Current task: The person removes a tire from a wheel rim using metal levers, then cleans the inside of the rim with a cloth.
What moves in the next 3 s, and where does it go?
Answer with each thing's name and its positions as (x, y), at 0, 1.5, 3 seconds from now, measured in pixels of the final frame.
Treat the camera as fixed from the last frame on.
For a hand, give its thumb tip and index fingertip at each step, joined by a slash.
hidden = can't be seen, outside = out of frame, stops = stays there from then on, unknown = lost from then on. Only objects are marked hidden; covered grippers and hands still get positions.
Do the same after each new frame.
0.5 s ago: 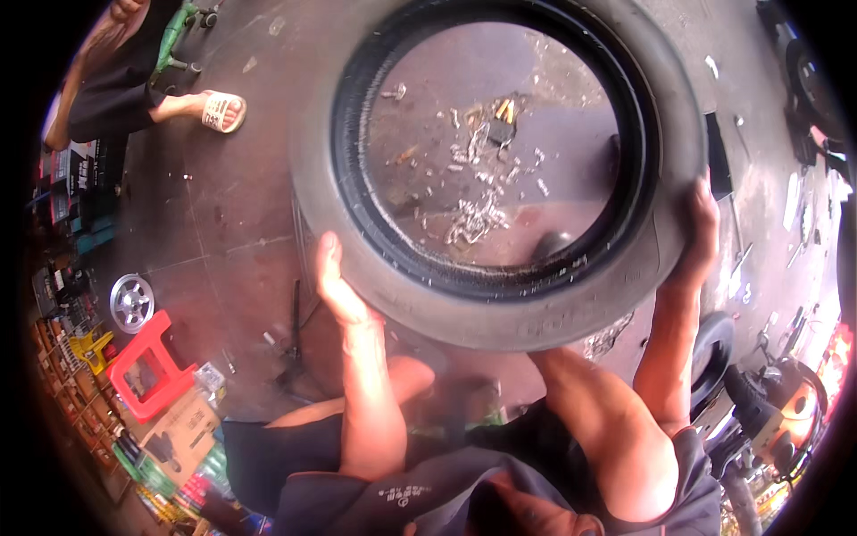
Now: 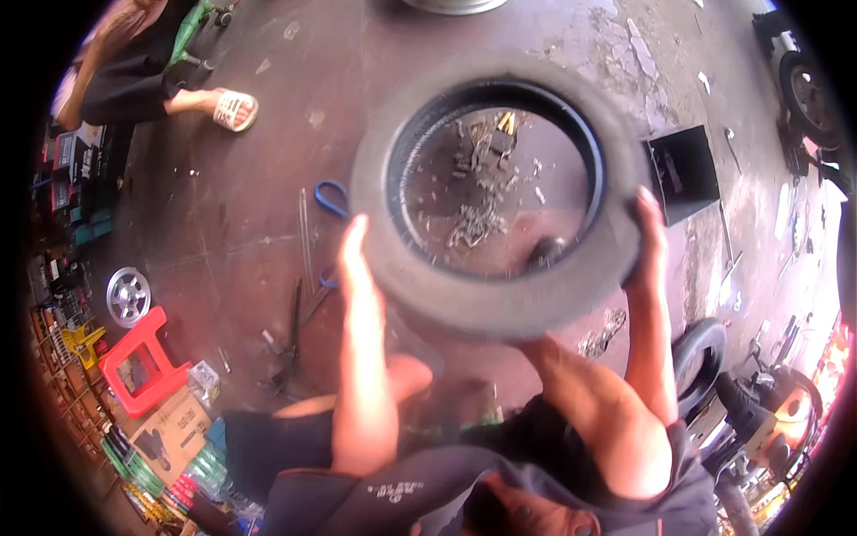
black rubber tire: (498, 196) (379, 85) (349, 78)
left hand: (359, 211)/(371, 210) (338, 90)/(271, 5) (291, 69)/(229, 40)
right hand: (637, 192)/(613, 187) (510, 23)/(509, 9) (507, 173)/(508, 166)

